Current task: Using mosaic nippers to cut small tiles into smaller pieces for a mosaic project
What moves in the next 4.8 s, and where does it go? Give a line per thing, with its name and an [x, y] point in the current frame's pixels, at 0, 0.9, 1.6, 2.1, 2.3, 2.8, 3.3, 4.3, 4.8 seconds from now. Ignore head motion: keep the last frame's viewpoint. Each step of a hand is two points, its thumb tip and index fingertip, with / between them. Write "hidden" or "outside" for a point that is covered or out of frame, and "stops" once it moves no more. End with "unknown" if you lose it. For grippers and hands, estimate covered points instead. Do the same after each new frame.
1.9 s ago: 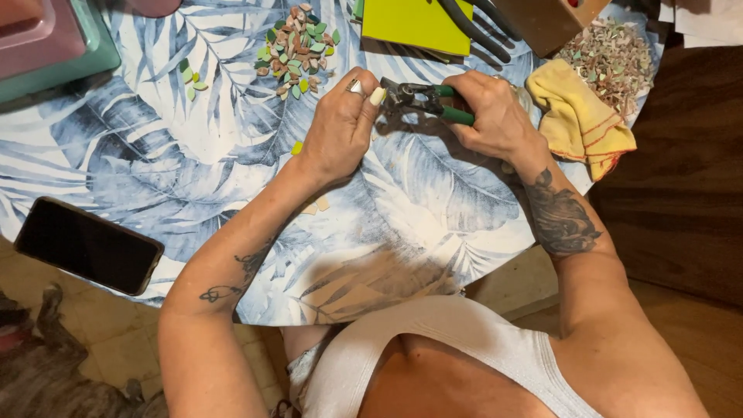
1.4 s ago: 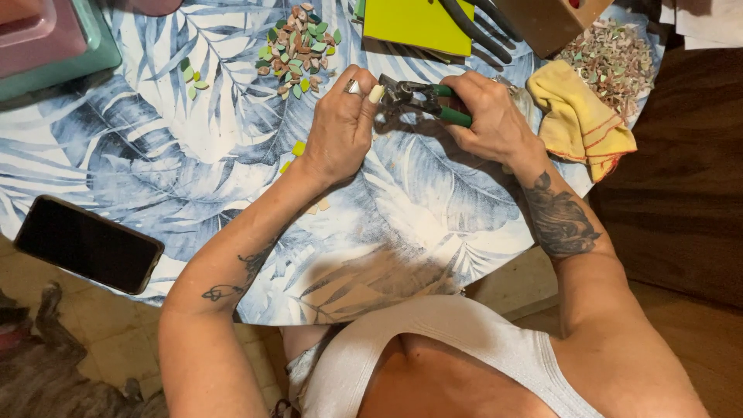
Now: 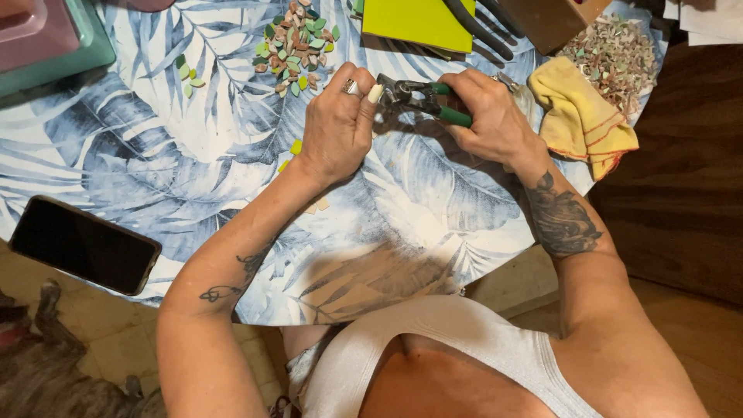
left hand: [375, 87]/[368, 105] [375, 91]/[367, 113] [375, 93]/[369, 111] [374, 92]/[367, 113] [374, 92]/[367, 112] [369, 95]/[365, 120] [370, 94]/[366, 113] stops

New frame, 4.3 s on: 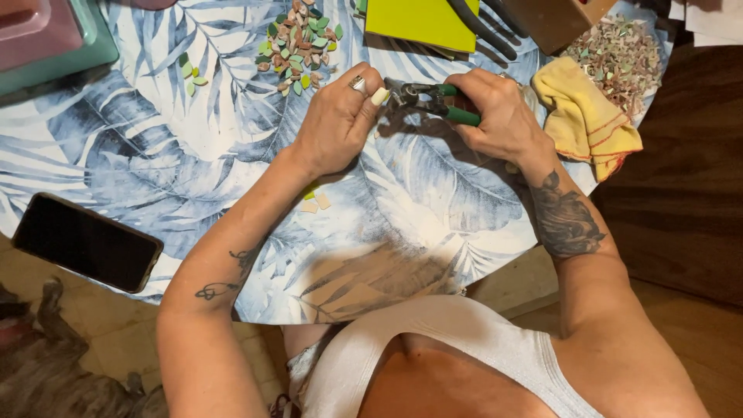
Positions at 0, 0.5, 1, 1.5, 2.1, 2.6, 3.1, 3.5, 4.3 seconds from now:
right hand: [459, 112]/[446, 86] [461, 114]/[448, 89] [460, 109]/[452, 93] [463, 110]/[453, 99] [461, 109]/[453, 100] [465, 104]/[463, 107] [467, 106]/[461, 100] [463, 114]/[453, 101] [459, 118]/[447, 95]

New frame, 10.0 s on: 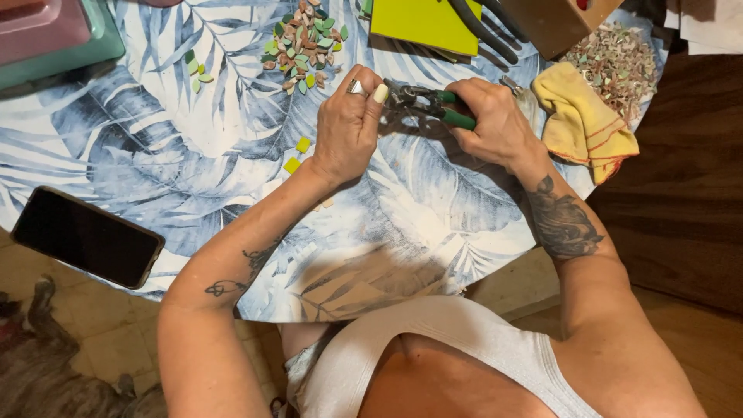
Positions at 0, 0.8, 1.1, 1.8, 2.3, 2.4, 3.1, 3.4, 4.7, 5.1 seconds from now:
right hand: [461, 121]/[448, 100] [455, 107]/[458, 109] [462, 117]/[449, 91] stops

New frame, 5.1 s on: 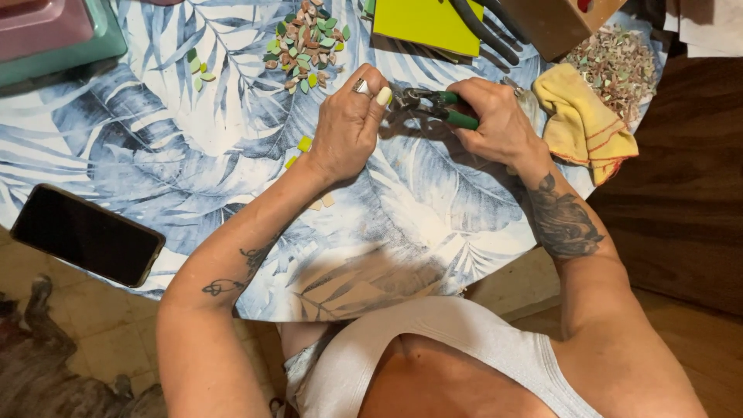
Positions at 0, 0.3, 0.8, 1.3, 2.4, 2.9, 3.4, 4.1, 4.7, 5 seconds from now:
green-handled mosaic nippers: [435, 104] [435, 104] [435, 101] [475, 72] [471, 69] [467, 73] [461, 79] [441, 95] stops
small lime-green tile piece: [390, 100] [389, 99] hidden hidden [394, 100] [393, 90] [397, 87] [397, 73] [397, 82] [394, 86]
left hand: [384, 90]/[378, 106] [383, 91]/[377, 107] [381, 87]/[377, 103] [400, 97]/[384, 91] [386, 93]/[403, 87] [384, 101]/[398, 81] [392, 99]/[400, 76] [389, 74]/[392, 68] [392, 78]/[392, 75] [389, 74]/[390, 77]
right hand: [460, 118]/[449, 99] [458, 118]/[448, 100] [456, 111]/[455, 108] [459, 96]/[456, 98] [456, 97]/[454, 97] [457, 100]/[450, 98] [449, 98]/[451, 99] [455, 111]/[450, 96] [459, 114]/[450, 95] [462, 110]/[454, 100]

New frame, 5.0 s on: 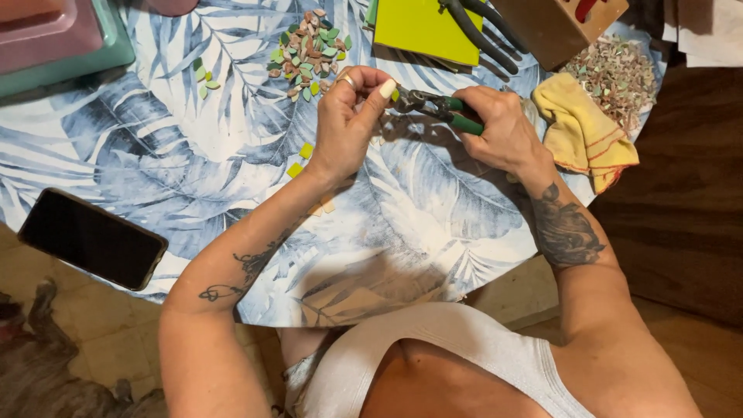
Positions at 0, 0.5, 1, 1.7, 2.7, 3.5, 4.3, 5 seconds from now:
green-handled mosaic nippers: [441, 108] [439, 110] [438, 111] [439, 114] [439, 111] [438, 112] [439, 114] [489, 78]
left hand: [389, 84]/[390, 86] [387, 94]/[378, 112] [388, 93]/[379, 117] [386, 97]/[377, 120] [389, 95]/[378, 116] [386, 98]/[381, 112] [388, 99]/[378, 114] [363, 78]/[350, 81]
right hand: [462, 119]/[455, 108] [463, 121]/[453, 108] [462, 121]/[455, 113] [461, 123]/[455, 117] [462, 125]/[451, 103] [459, 126]/[451, 103] [460, 125]/[455, 115] [470, 96]/[466, 111]

